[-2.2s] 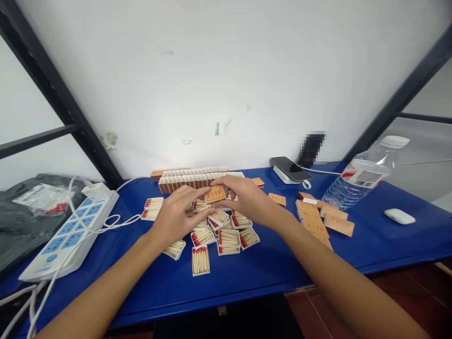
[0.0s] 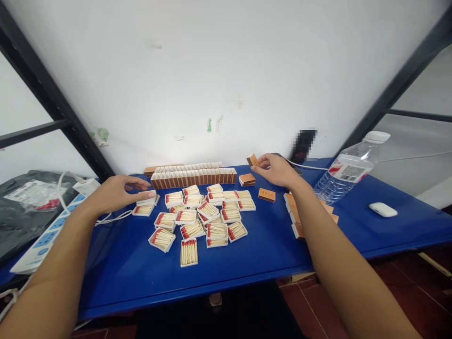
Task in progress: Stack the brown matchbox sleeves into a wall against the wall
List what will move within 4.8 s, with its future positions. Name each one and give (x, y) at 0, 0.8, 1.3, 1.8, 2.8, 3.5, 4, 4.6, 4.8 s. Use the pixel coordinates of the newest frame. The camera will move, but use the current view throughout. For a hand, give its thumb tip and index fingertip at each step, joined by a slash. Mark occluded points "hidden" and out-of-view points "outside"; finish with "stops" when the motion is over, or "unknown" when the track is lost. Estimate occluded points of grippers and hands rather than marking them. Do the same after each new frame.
brown matchbox sleeve: (253, 161) (246, 175) stops
brown matchbox sleeve: (267, 195) (267, 195) (259, 189) (203, 198) (206, 184) (225, 163) (255, 165) (262, 185) (262, 185)
white tray of matches: hidden hidden (252, 188) (190, 201) (151, 196) (147, 202) stops
left hand: (153, 196)/(150, 189) (154, 180)/(146, 182) (163, 181)/(159, 182) (204, 210)/(205, 190) (159, 206)/(160, 190) (148, 213)/(147, 199) (150, 206)/(146, 193) (154, 188)/(148, 189) (157, 188)/(152, 190)
right hand: (251, 169)/(257, 165) (254, 183)/(252, 171) (260, 199)/(259, 189) (206, 211)/(204, 191) (210, 195)/(207, 179) (226, 171)/(228, 160) (258, 169)/(260, 164) (286, 185)/(286, 179) (284, 191)/(292, 190)

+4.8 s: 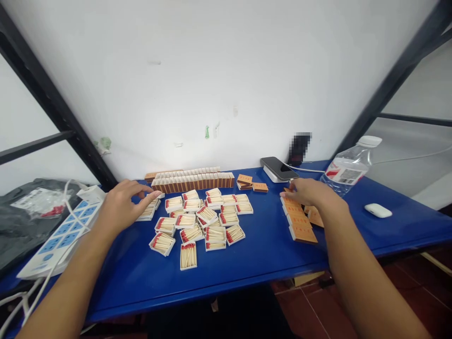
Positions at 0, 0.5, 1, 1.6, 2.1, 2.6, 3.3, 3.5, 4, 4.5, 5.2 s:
brown matchbox sleeve: (291, 192) (229, 188) (185, 200) (189, 202) (238, 174) (261, 185) stops
white tray of matches: hidden (219, 189) (178, 204) (180, 206) (177, 201) (116, 184) hidden hidden hidden hidden hidden
left hand: (158, 194)/(153, 195) (181, 207)/(179, 188) (189, 211)/(188, 195) (191, 213)/(190, 195) (185, 207)/(182, 192) (130, 183)/(120, 178) (152, 195)/(151, 196) (154, 197)/(151, 198) (154, 197)/(151, 200) (156, 195)/(153, 199) (160, 195)/(160, 201)
right hand: (282, 194)/(290, 193) (238, 196)/(232, 183) (196, 208)/(193, 191) (194, 212)/(193, 192) (242, 181)/(242, 172) (263, 189)/(263, 180) (262, 185)/(264, 181) stops

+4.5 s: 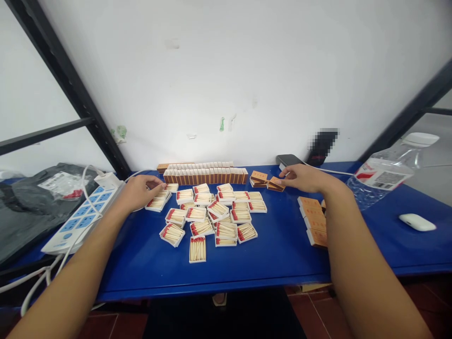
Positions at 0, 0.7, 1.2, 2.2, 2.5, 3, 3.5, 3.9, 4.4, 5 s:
white tray of matches: (162, 197) (162, 199) (159, 202) hidden hidden (152, 200) stops
brown matchbox sleeve: (309, 202) (309, 202) (309, 202) (238, 179) (201, 188) (200, 190) (231, 167) (276, 176) stops
white tray of matches: hidden hidden hidden (226, 180) (188, 190) (187, 193) (190, 184) (198, 190) (212, 210) (275, 228)
left hand: (167, 185)/(163, 188) (171, 185)/(170, 192) (171, 184)/(168, 189) (192, 195)/(192, 178) (197, 199)/(198, 181) (197, 201)/(198, 184) (192, 193)/(189, 180) (195, 201)/(195, 187) (209, 226)/(212, 205) (204, 208)/(205, 200)
right hand: (274, 181)/(280, 180) (275, 181)/(280, 180) (278, 185)/(281, 179) (229, 187)/(232, 180) (193, 200)/(195, 188) (200, 199)/(194, 183) (234, 175)/(230, 160) (276, 182)/(277, 173) (212, 224)/(205, 205) (283, 232)/(282, 213)

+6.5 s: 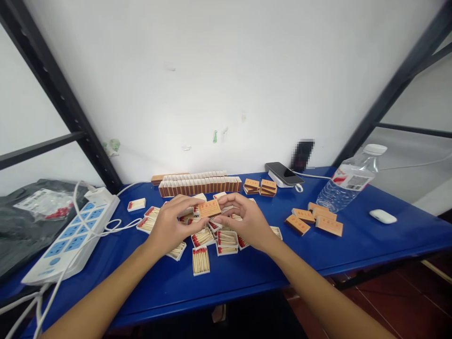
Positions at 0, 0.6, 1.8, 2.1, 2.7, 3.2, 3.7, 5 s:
brown matchbox sleeve: (209, 208) (223, 207) (272, 210) stops
white tray of matches: (198, 211) (203, 211) (199, 201) stops
brown matchbox sleeve: (297, 224) (297, 224) (295, 217) (225, 223) (207, 218) (212, 223) (214, 227) (281, 200)
white tray of matches: hidden hidden hidden (213, 222) (198, 219) (202, 223) (203, 226) (185, 203)
left hand: (206, 219)/(206, 205) (206, 221)/(205, 200) (202, 215)/(205, 205) (213, 232)/(217, 210) (211, 228)/(209, 211) (212, 239)/(214, 203) (213, 243)/(216, 206) (189, 207)/(183, 192)
right hand: (213, 220)/(218, 206) (226, 215)/(225, 199) (290, 224)/(293, 214) (229, 232)/(225, 213) (215, 225)/(221, 215) (218, 230)/(215, 212) (220, 236)/(213, 214) (279, 205)/(283, 199)

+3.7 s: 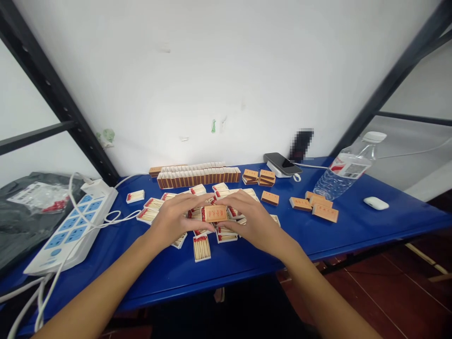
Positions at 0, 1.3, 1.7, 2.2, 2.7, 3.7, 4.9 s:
brown matchbox sleeve: (215, 214) (279, 188) (272, 194) stops
white tray of matches: (203, 215) (185, 193) stops
brown matchbox sleeve: (302, 203) hidden hidden (297, 186) (227, 211) (218, 210) (243, 213)
white tray of matches: hidden hidden hidden (286, 185) (215, 212) (203, 213) (220, 213)
left hand: (214, 230)/(216, 194) (189, 197)/(183, 183) (181, 185)/(179, 174) (190, 193)/(190, 186) (218, 222)/(223, 200) (217, 226)/(218, 202) (223, 227)/(225, 204)
right hand: (221, 223)/(213, 203) (277, 193)/(281, 188) (290, 196)/(295, 188) (287, 191)/(290, 183) (223, 224)/(219, 202) (223, 221)/(226, 208) (238, 225)/(233, 206)

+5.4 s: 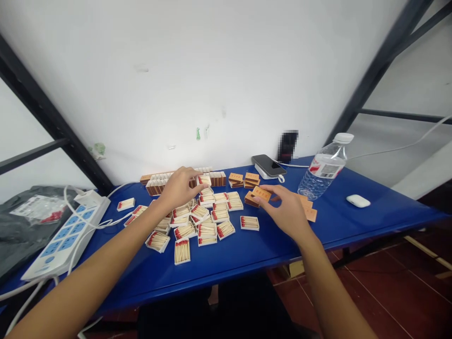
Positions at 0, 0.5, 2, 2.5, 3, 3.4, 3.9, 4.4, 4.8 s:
brown matchbox sleeve: (261, 194) (258, 194) (252, 196) stops
white tray of matches: (204, 180) (207, 188) stops
brown matchbox sleeve: (309, 214) (309, 214) (221, 220) (216, 219) (212, 219) (223, 223) (274, 196) stops
white tray of matches: hidden hidden (206, 222) (199, 222) (194, 224) (200, 226) (186, 204) (205, 228) (207, 227)
left hand: (208, 185)/(204, 176) (211, 189)/(204, 188) (210, 237)/(209, 211) (210, 232)/(208, 211) (208, 229)/(209, 210) (212, 243)/(211, 214) (194, 211)/(193, 195) (214, 239)/(215, 220) (212, 235)/(215, 220)
right hand: (256, 196)/(259, 187) (253, 196)/(255, 189) (221, 229)/(221, 211) (214, 228)/(222, 212) (210, 230)/(211, 220) (225, 232)/(222, 213) (273, 196)/(279, 190) (299, 199)/(302, 195) (290, 210)/(300, 202)

